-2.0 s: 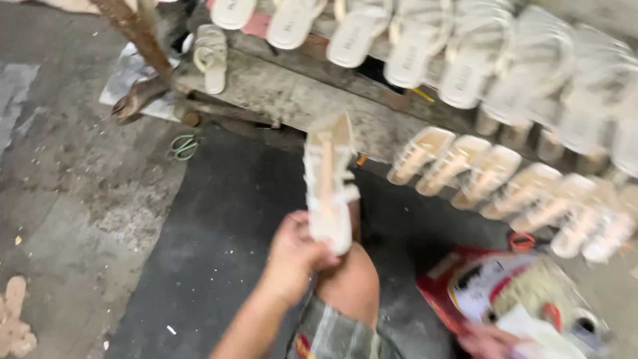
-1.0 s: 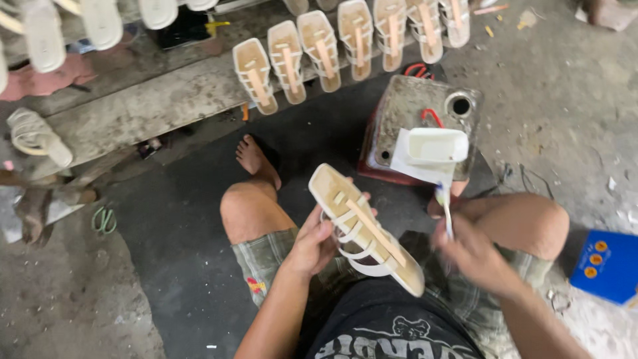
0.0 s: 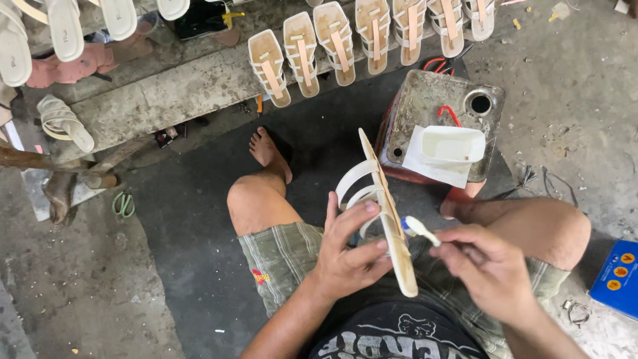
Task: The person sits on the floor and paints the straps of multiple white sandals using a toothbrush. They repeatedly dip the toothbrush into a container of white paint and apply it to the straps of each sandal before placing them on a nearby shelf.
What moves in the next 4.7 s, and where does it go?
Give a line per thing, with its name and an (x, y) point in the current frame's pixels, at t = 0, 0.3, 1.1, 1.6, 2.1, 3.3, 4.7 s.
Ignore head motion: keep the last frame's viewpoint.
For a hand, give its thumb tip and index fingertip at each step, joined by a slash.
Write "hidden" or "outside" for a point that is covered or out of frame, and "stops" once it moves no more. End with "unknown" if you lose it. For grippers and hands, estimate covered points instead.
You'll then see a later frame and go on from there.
white strappy sandal: (385, 211) (390, 213) (393, 213) (397, 218) (417, 244) (418, 252) (420, 266)
white and blue toothbrush: (435, 239) (435, 235) (437, 246) (453, 253) (452, 246) (464, 227) (470, 228)
left hand: (396, 254)/(382, 241) (405, 256)/(401, 248) (407, 261)/(398, 245) (414, 267)/(398, 226) (423, 293)/(405, 230) (409, 258)/(414, 188) (400, 243)/(413, 186)
right hand: (446, 249)/(441, 233) (442, 245)/(440, 232) (443, 251)/(442, 241) (457, 258)/(458, 248) (460, 252)/(460, 243) (465, 232)/(472, 223) (479, 232)/(485, 226)

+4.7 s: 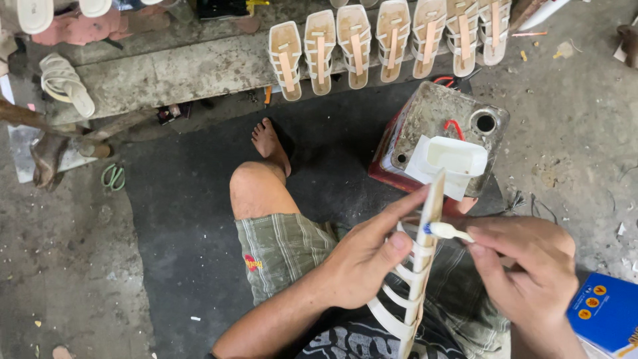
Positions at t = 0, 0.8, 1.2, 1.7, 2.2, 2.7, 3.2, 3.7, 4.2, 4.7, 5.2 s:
white strappy sandal: (418, 264) (408, 256) (412, 267) (375, 265) (366, 263) (390, 257) (410, 261) (410, 261) (414, 265) (412, 261) (410, 261)
white and blue toothbrush: (467, 236) (462, 250) (464, 215) (424, 255) (474, 165) (462, 220) (447, 243) (452, 258) (456, 248) (454, 270) (456, 277)
left hand: (403, 239)/(419, 188) (396, 223)/(400, 172) (388, 231)/(414, 191) (344, 217)/(388, 201) (343, 220)/(360, 196) (378, 232)/(376, 186) (404, 246)/(399, 195) (397, 235)/(393, 188) (405, 247)/(403, 196) (399, 248)/(394, 192) (391, 238)/(385, 186)
right hand: (474, 241)/(481, 235) (474, 250)/(478, 242) (465, 223)/(473, 219) (434, 260)/(435, 246) (454, 159)/(452, 158) (463, 225)/(459, 215) (451, 245)/(454, 237) (456, 256)/(460, 248) (463, 250)/(467, 242) (461, 269)/(462, 259) (466, 276)/(468, 268)

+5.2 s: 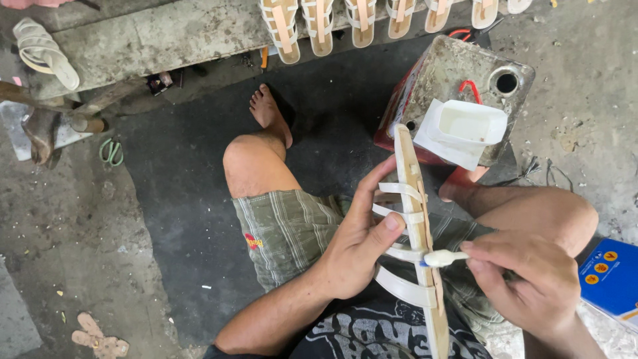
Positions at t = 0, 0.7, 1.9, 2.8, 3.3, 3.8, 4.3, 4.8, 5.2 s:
white strappy sandal: (416, 242) (415, 242) (376, 207) (408, 215) (406, 211) (403, 210) (394, 202) (415, 191) (374, 193)
white and blue toothbrush: (464, 255) (456, 264) (498, 172) (459, 248) (472, 259) (471, 267) (480, 291) (492, 228) (494, 144)
left hand: (396, 219)/(390, 161) (391, 223)/(396, 164) (378, 236)/(345, 141) (411, 253)/(373, 141) (413, 250)/(370, 139) (409, 244)/(367, 137) (394, 226)/(354, 138) (415, 221)/(406, 168) (385, 214)/(363, 165)
right hand: (473, 254)/(477, 247) (462, 259)/(463, 247) (502, 177)/(501, 170) (464, 251)/(468, 239) (482, 262)/(483, 248) (477, 263)/(483, 255) (479, 295)/(489, 272) (449, 212)/(465, 201) (472, 133)/(469, 126)

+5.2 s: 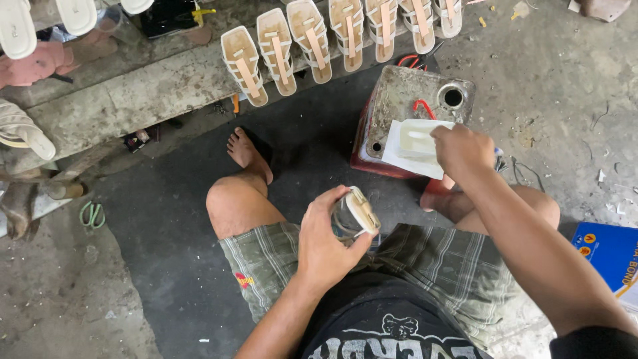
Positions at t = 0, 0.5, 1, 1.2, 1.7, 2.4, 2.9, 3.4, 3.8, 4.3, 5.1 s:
white strappy sandal: (357, 212) (364, 212) (385, 216) (386, 213) (393, 222) (397, 247) (399, 250) (400, 247) (401, 244) (399, 242) (393, 251)
white and blue toothbrush: (461, 150) (469, 178) (422, 239) (429, 247) (436, 226) (438, 193) (449, 196) (449, 206) (449, 213) (449, 227) (442, 238)
left hand: (372, 231)/(342, 188) (370, 229)/(348, 221) (388, 246)/(384, 243) (389, 239)/(388, 233) (395, 247)/(379, 196) (391, 229)/(392, 168) (396, 225)/(396, 164) (390, 217)/(390, 160) (389, 218)/(384, 157) (390, 216)/(382, 151) (375, 258)/(352, 175)
right hand: (438, 143)/(435, 137) (473, 187)/(467, 180) (428, 244)/(424, 231) (434, 252)/(431, 242) (440, 229)/(436, 218) (442, 198)/(439, 188) (456, 195)/(457, 189) (450, 202)/(456, 196) (456, 210)/(459, 204) (450, 220)/(458, 218) (449, 240)/(450, 228)

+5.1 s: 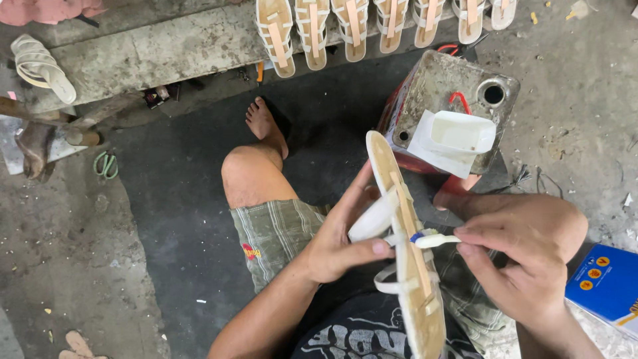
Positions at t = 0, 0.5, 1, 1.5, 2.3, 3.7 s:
white strappy sandal: (405, 244) (409, 240) (406, 237) (400, 226) (395, 217) (476, 210)
white and blue toothbrush: (456, 239) (462, 262) (460, 258) (469, 271) (457, 274) (580, 147)
left hand: (385, 249)/(373, 161) (397, 255)/(376, 156) (399, 255)/(374, 156) (396, 253)/(371, 154) (393, 238)/(362, 149) (408, 221)/(416, 164)
right hand: (463, 242)/(467, 231) (470, 259)/(471, 249) (469, 257)/(476, 248) (479, 271)/(483, 258) (467, 271)/(470, 258) (536, 208)/(547, 201)

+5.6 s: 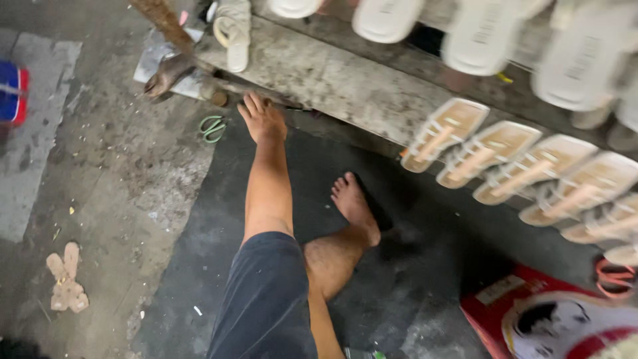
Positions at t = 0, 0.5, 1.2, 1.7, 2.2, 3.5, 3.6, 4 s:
white strappy sandal: (233, 30) (221, 25) (404, 308) outside outside outside outside outside
left hand: (281, 104)/(265, 78) (249, 58)/(237, 36) outside/(374, 325) outside outside outside outside outside

